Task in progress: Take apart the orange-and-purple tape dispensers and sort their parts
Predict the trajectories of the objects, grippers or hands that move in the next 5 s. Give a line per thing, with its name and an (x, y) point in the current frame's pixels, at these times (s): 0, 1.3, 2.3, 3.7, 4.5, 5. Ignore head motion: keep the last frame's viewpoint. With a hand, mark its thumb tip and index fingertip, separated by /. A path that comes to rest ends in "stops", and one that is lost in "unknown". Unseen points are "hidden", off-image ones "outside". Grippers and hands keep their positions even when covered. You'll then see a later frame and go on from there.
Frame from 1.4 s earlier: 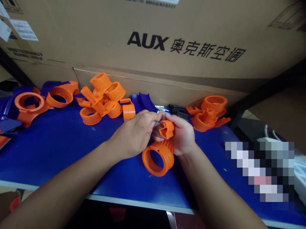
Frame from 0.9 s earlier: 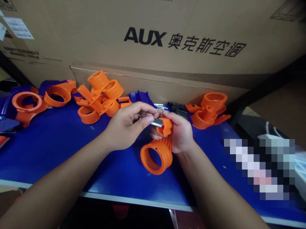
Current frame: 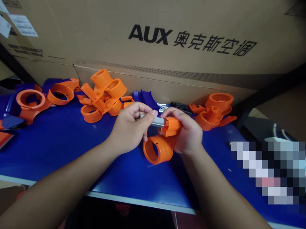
orange tape dispenser frame: (162, 142) (160, 143) (162, 146) (163, 143) (164, 139) (164, 137)
serrated metal blade: (155, 121) (152, 120) (155, 122) (142, 107) (157, 113) (160, 117)
left hand: (158, 111)/(152, 115) (157, 112)/(150, 115) (152, 119)/(155, 121) (151, 113)/(150, 102) (157, 109)/(151, 107) (160, 112)/(154, 109)
right hand: (173, 110)/(165, 116) (172, 112)/(165, 119) (170, 111)/(163, 116) (173, 111)/(166, 116) (178, 110)/(169, 117) (181, 112)/(171, 117)

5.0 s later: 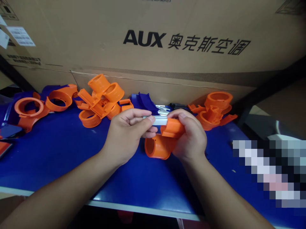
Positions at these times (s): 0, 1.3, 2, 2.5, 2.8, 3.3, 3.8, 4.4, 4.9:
orange tape dispenser frame: (163, 140) (162, 139) (163, 139) (164, 139) (164, 139) (164, 140) (165, 147) (159, 169) (164, 173)
serrated metal blade: (157, 120) (156, 123) (157, 123) (155, 124) (156, 124) (156, 127) (166, 132) hidden hidden
left hand: (157, 115)/(151, 112) (157, 124)/(158, 117) (155, 124)/(156, 117) (153, 124)/(155, 118) (153, 125)/(155, 118) (156, 128)/(159, 123) (168, 142)/(168, 128) (178, 169)/(172, 119) (165, 133)/(174, 123)
right hand: (179, 114)/(169, 119) (180, 115)/(174, 127) (182, 116)/(176, 127) (178, 119)/(174, 128) (179, 117)/(175, 127) (175, 117)/(168, 129) (207, 123)/(165, 115) (198, 109)/(159, 113) (182, 109)/(159, 115)

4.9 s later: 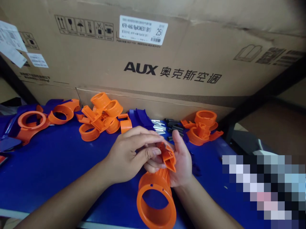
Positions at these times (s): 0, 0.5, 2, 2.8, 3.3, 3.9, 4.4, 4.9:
orange tape dispenser frame: (158, 188) (157, 194) (153, 184) (148, 171) (151, 151) (156, 142) (134, 137) (107, 99)
serrated metal blade: hidden hidden hidden (136, 125) (159, 119) hidden hidden hidden
left hand: (158, 149)/(165, 141) (152, 151)/(162, 152) (148, 150)/(152, 150) (127, 126)/(126, 124) (158, 112)/(158, 111) (169, 118)/(161, 108) (139, 158)/(131, 129) (112, 105)/(101, 92)
right hand: (173, 128)/(153, 132) (163, 129)/(151, 141) (152, 138)/(141, 135) (157, 134)/(148, 132) (178, 130)/(174, 129) (190, 130)/(186, 131) (177, 128)/(163, 124) (163, 131)/(154, 125)

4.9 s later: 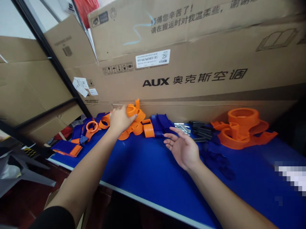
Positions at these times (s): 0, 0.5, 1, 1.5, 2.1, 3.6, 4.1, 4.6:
orange tape dispenser frame: (133, 110) (128, 111) (128, 113) stops
second orange tape dispenser frame: (105, 121) (106, 120) (107, 119) (125, 131) (170, 160) (179, 184) (175, 169) (178, 157)
curved purple dispenser cover: hidden hidden hidden hidden (163, 151) (165, 183) (162, 149) (157, 132)
left hand: (136, 114)/(128, 106) (121, 111)/(113, 105) (106, 120)/(102, 119) unknown
right hand: (178, 132)/(172, 127) (172, 135)/(167, 129) (167, 137)/(163, 132) (166, 139)/(163, 132) (173, 127)/(166, 133) (165, 148)/(166, 157) (170, 136)/(170, 146) (190, 124)/(179, 129)

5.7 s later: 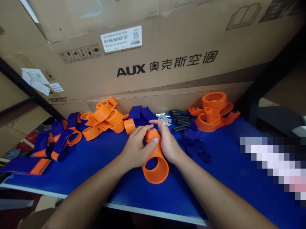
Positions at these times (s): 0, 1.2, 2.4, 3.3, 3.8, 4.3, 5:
second orange tape dispenser frame: (154, 160) (158, 147) (170, 170) (171, 176) (167, 176) (164, 175) (171, 171)
small purple end cap: hidden (148, 137) hidden (139, 125) hidden hidden hidden
second metal blade: hidden (156, 128) hidden hidden hidden hidden (146, 142)
left hand: (156, 140)/(156, 125) (154, 150)/(147, 128) (151, 155)/(156, 143) (137, 130)/(144, 122) (199, 137)/(205, 138) (170, 131)/(175, 116) (146, 146)/(150, 139)
right hand: (162, 119)/(149, 121) (158, 124)/(153, 128) (154, 133)/(158, 141) (150, 139)/(152, 144) unknown

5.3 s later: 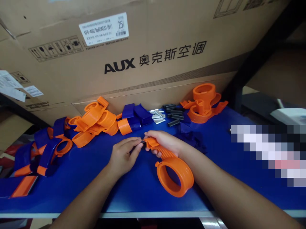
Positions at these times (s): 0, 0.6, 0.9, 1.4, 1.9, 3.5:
second orange tape dispenser frame: (171, 169) (167, 168) (166, 168) (168, 168) (158, 152) (73, 111)
second metal blade: (142, 141) (173, 107) (175, 108) (160, 110) hidden hidden
left hand: (140, 145)/(142, 141) (180, 108)/(181, 110) (181, 109)/(182, 111) (161, 107)/(159, 107) (168, 159)/(154, 132) (75, 108)/(73, 106)
right hand: (144, 132)/(144, 140) (144, 133)/(145, 142) (146, 132)/(147, 140) (144, 135)/(147, 140) (154, 124)/(154, 127) (141, 133)/(139, 131)

